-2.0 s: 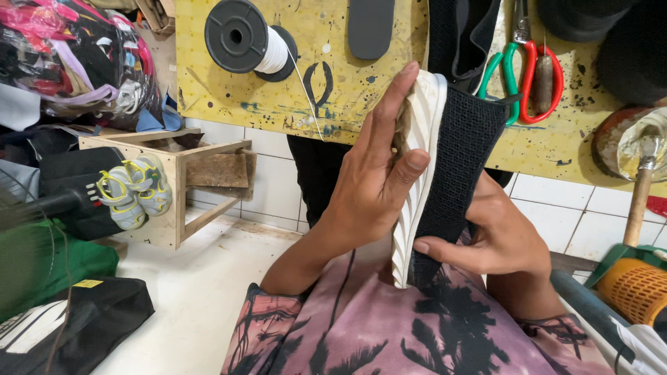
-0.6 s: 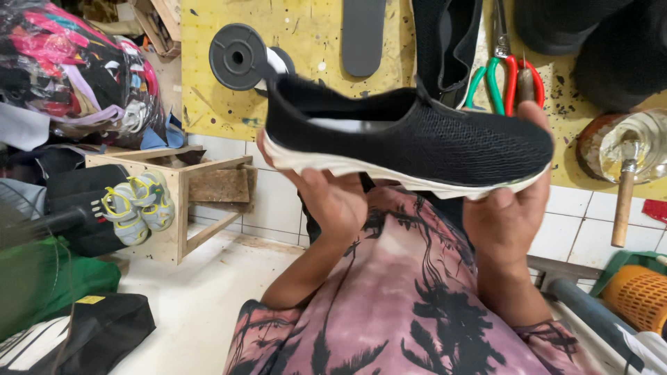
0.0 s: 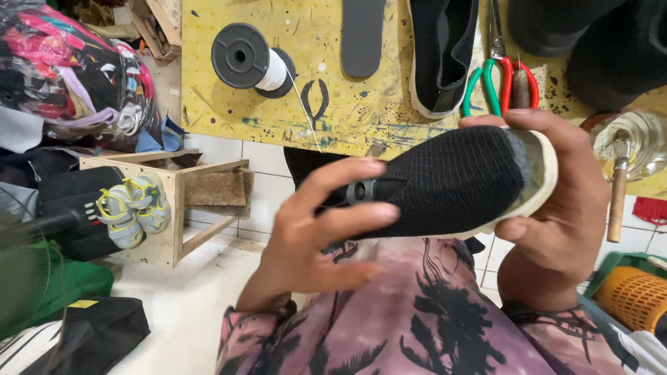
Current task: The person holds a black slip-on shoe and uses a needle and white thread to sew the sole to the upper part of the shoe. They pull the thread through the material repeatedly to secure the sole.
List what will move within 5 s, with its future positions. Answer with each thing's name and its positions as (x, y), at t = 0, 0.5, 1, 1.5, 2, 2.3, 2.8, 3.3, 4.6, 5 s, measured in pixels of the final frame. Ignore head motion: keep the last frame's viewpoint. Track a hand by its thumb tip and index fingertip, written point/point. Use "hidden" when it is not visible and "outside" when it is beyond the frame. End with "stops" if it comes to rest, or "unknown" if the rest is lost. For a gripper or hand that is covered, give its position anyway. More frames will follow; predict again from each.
black slip-on shoe with white sole: (443, 185) (414, 206) (410, 212) (409, 205) (415, 200) (415, 202) (411, 206) (409, 207) (406, 230) (401, 234)
left hand: (379, 268)/(387, 214) (437, 204)/(456, 164) (421, 201)/(434, 162) (424, 182)/(441, 164) (442, 210)/(468, 158) (439, 201)/(468, 141) (439, 201)/(463, 142) (440, 205)/(466, 143) (429, 242)/(446, 195) (420, 244)/(436, 202)
right hand: (504, 230)/(515, 119) (467, 214)/(455, 133) (455, 232)/(453, 158) (453, 234)/(455, 201) (468, 249)/(468, 209) (469, 214)/(463, 227) (457, 222)/(452, 223) (457, 234)/(461, 222) (454, 253)/(471, 213) (461, 247)/(462, 221)

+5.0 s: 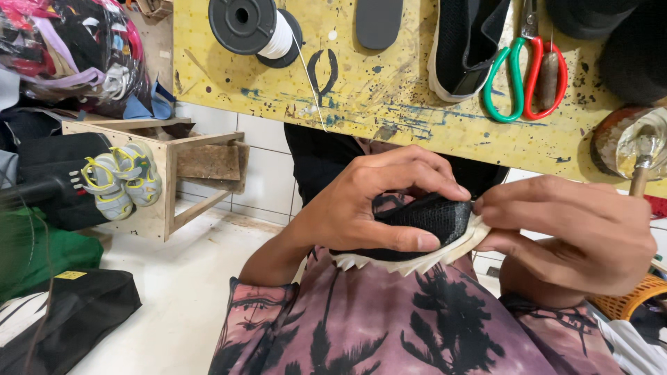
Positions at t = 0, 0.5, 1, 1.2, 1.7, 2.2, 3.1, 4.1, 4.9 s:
black slip-on shoe with white sole: (417, 229) (412, 240) (413, 239) (416, 243) (427, 223) (473, 213) (452, 218) (455, 221) (485, 208)
left hand: (439, 242)/(461, 197) (425, 254)/(459, 216) (426, 255)/(460, 220) (429, 265)/(471, 221) (456, 271)/(439, 177) (466, 226)/(460, 171) (481, 235)/(477, 195) (477, 228)/(482, 205) (464, 228)/(469, 176)
right hand: (481, 246)/(485, 218) (475, 273)/(542, 256) (475, 273)/(549, 251) (472, 265)/(541, 214) (490, 257)/(490, 209) (577, 224)/(542, 190) (517, 231)/(507, 193) (482, 238)/(495, 219) (575, 192)/(605, 186)

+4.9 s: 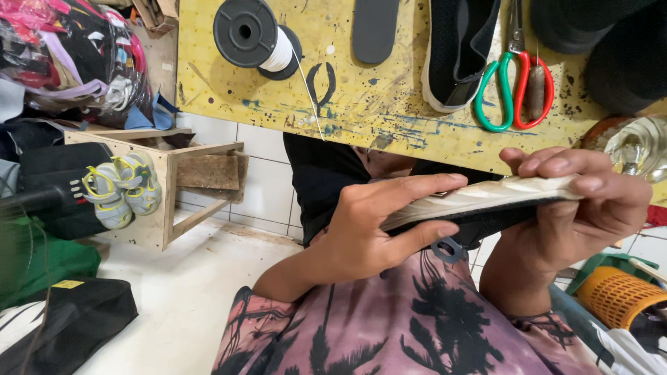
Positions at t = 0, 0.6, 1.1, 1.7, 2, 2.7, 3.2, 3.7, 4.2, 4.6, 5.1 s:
black slip-on shoe with white sole: (474, 210) (475, 200) (452, 141) (405, 139) (396, 138) (388, 129) (392, 129) (390, 130) (391, 128) (393, 133) (397, 134)
left hand: (454, 230)/(458, 180) (439, 220)/(445, 164) (423, 185)/(406, 148) (422, 146)/(409, 158) (432, 159)/(422, 153) (437, 147)/(427, 141) (434, 153)/(432, 142) (423, 151)/(428, 146) (420, 158)/(424, 146) (418, 172)/(416, 181) (434, 172)/(427, 182)
right hand: (558, 194)/(586, 189) (540, 159)/(581, 138) (550, 152)/(584, 129) (484, 171)/(495, 160) (456, 168)/(472, 162) (457, 156)/(455, 155) (442, 159)/(458, 146) (453, 141)/(446, 137) (447, 143)/(438, 139) (466, 144)/(454, 148) (473, 136)/(461, 140)

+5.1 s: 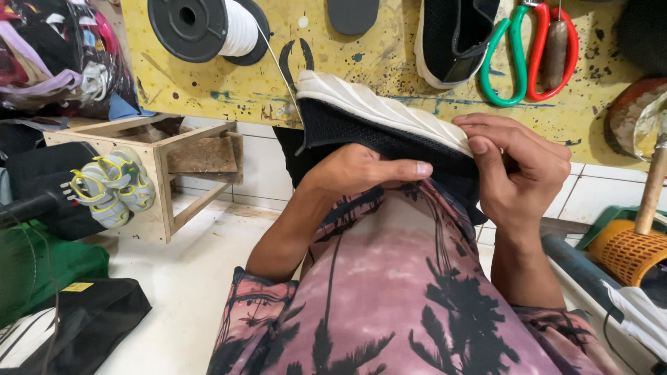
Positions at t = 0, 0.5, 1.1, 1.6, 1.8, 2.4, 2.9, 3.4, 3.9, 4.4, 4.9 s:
black slip-on shoe with white sole: (386, 127) (397, 129) (397, 128) (394, 135) (393, 132) (403, 131) (441, 154) (466, 193) (436, 232) (437, 236) (465, 213)
left hand: (431, 170)/(424, 178) (425, 170)/(436, 168) (402, 175)/(395, 171) (462, 123)/(466, 125) (461, 124)/(470, 124) (464, 120)/(469, 117) (470, 143)/(465, 139) (425, 168)/(420, 142) (452, 192)/(463, 195) (462, 183)/(468, 180) (434, 172)/(437, 147)
right hand: (476, 130)/(462, 133) (467, 155)/(486, 120) (467, 147)/(484, 121) (477, 135)/(485, 137) (483, 125)/(487, 131) (476, 121)/(482, 125) (501, 157)/(525, 144) (548, 197)/(609, 153) (478, 190)/(497, 180) (483, 176)/(488, 183) (504, 203)/(536, 162)

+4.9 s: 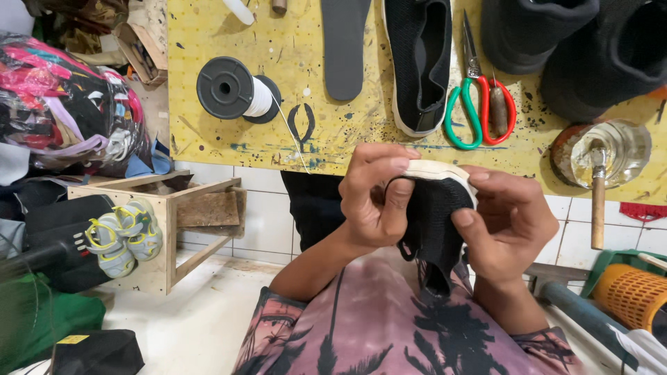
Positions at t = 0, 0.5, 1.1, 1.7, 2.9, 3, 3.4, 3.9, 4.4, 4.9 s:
black slip-on shoe with white sole: (432, 219) (437, 215) (441, 217) (445, 187) (431, 175) (430, 170) (427, 177) (422, 177) (419, 177) (418, 168)
left hand: (403, 183)/(402, 165) (396, 165)/(407, 148) (422, 145)/(421, 122) (412, 166)/(409, 177) (362, 174)/(421, 157) (380, 210)/(423, 180) (412, 251)/(424, 208) (404, 229)/(418, 185) (411, 228)/(420, 179) (407, 223)/(419, 188)
right hand: (465, 212)/(484, 181) (488, 217)/(463, 181) (468, 232)/(449, 187) (488, 163)/(441, 173) (460, 216)/(485, 175) (466, 216)/(488, 168) (479, 199)/(479, 170) (462, 203)/(467, 170) (471, 188)/(467, 158) (455, 190)/(458, 137)

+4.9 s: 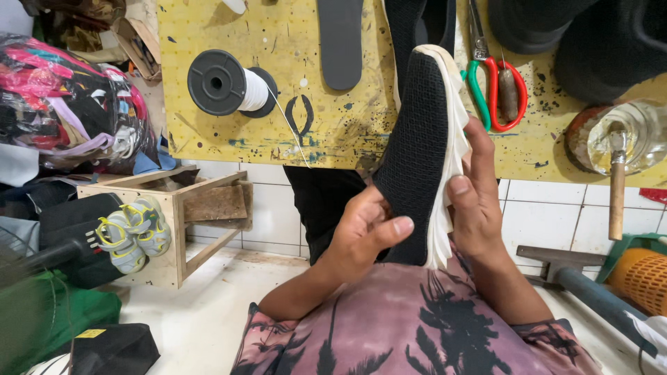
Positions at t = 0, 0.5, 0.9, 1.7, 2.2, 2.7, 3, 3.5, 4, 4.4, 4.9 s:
black slip-on shoe with white sole: (421, 161) (434, 161) (432, 155) (475, 149) (483, 142) (477, 129) (488, 117) (488, 114) (490, 117) (472, 117) (473, 114)
left hand: (410, 220)/(423, 182) (433, 236)/(436, 208) (437, 218)/(425, 197) (456, 239)/(445, 211) (456, 214)/(431, 219) (461, 222)/(417, 245) (463, 234)/(404, 234) (465, 253)/(445, 226) (468, 239)/(410, 233) (458, 222)/(418, 234) (469, 214)/(407, 221)
right hand: (462, 183)/(465, 127) (469, 188)/(477, 124) (458, 199)/(484, 134) (513, 204)/(532, 134) (515, 199)/(543, 130) (521, 161)/(530, 120) (541, 146)/(549, 73) (535, 127)/(560, 53) (537, 139)/(586, 61) (524, 126)/(552, 57) (526, 113)/(535, 55)

